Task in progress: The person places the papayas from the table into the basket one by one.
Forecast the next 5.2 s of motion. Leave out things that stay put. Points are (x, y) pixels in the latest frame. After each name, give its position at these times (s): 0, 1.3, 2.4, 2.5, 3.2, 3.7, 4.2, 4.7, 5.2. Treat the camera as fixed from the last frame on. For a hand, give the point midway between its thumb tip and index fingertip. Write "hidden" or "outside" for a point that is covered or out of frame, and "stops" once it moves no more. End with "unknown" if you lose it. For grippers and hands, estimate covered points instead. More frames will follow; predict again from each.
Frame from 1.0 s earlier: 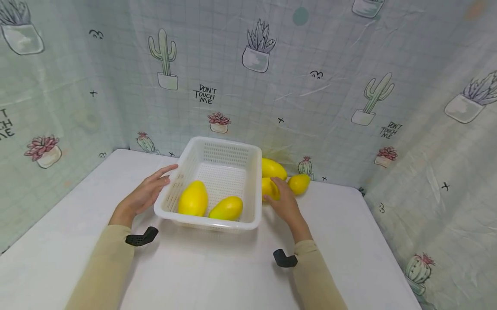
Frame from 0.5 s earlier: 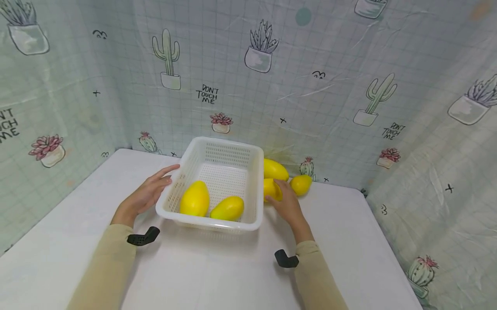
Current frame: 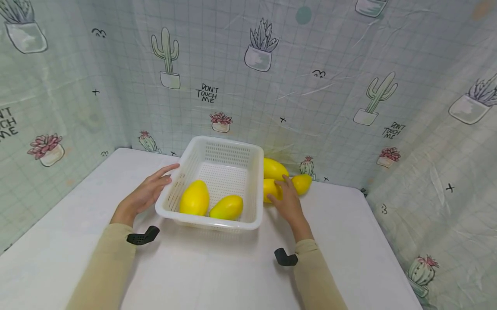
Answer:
large yellow papaya: (270, 190) (272, 194) (274, 191) (274, 190) (280, 181) (283, 175) (269, 176) (262, 177) (253, 177)
right hand: (270, 189) (272, 193) (276, 190) (277, 190) (284, 183) (286, 177) (274, 176) (267, 177) (257, 176)

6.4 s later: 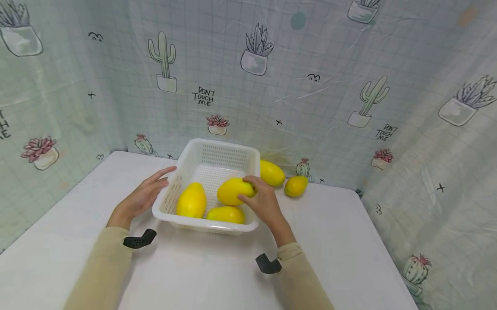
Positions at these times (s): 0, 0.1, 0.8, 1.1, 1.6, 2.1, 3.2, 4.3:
large yellow papaya: (235, 192) (236, 193) (221, 187) stops
right hand: (240, 188) (241, 189) (256, 184) (260, 185) (266, 185) (271, 184) (280, 184) (286, 185)

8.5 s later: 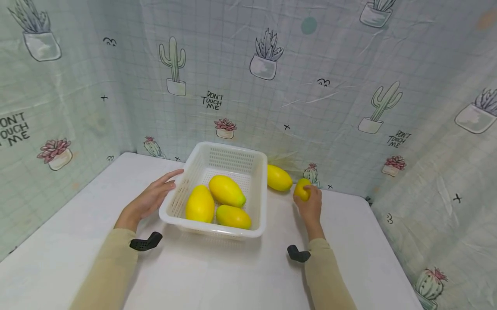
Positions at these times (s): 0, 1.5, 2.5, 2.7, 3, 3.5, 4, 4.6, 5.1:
small yellow papaya: (303, 189) (303, 182) (292, 176) (289, 174) (285, 173) (273, 175) (266, 175) (257, 176) (239, 180)
right hand: (299, 192) (305, 182) (296, 176) (294, 175) (288, 174) (277, 174) (270, 175) (260, 177) (272, 176)

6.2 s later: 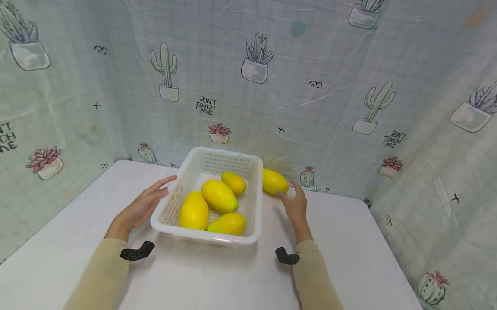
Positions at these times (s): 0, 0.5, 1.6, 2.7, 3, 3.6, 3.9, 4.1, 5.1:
large yellow papaya: (274, 182) (274, 182) (274, 183) (273, 183) (274, 182) (277, 180) (277, 179) (278, 178) (281, 169)
right hand: (283, 185) (283, 186) (277, 187) (278, 186) (280, 185) (285, 183) (286, 183) (287, 183) (291, 176)

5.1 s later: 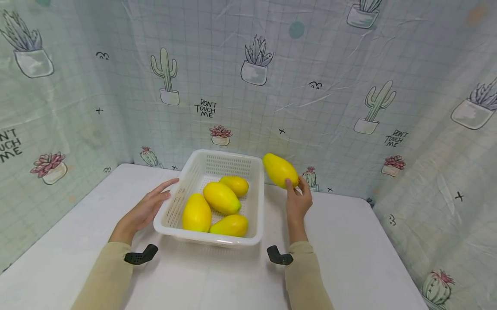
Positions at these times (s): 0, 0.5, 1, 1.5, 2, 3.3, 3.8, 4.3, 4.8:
large yellow papaya: (280, 171) (274, 171) (270, 170) (265, 166) (261, 161) (241, 189) stops
left hand: (171, 187) (171, 187) (171, 187) (171, 187) (170, 187) (171, 188) (173, 181) (167, 172) (165, 169)
right hand: (291, 177) (287, 177) (286, 176) (279, 176) (269, 177) (271, 179) (279, 178) (280, 177) (275, 176)

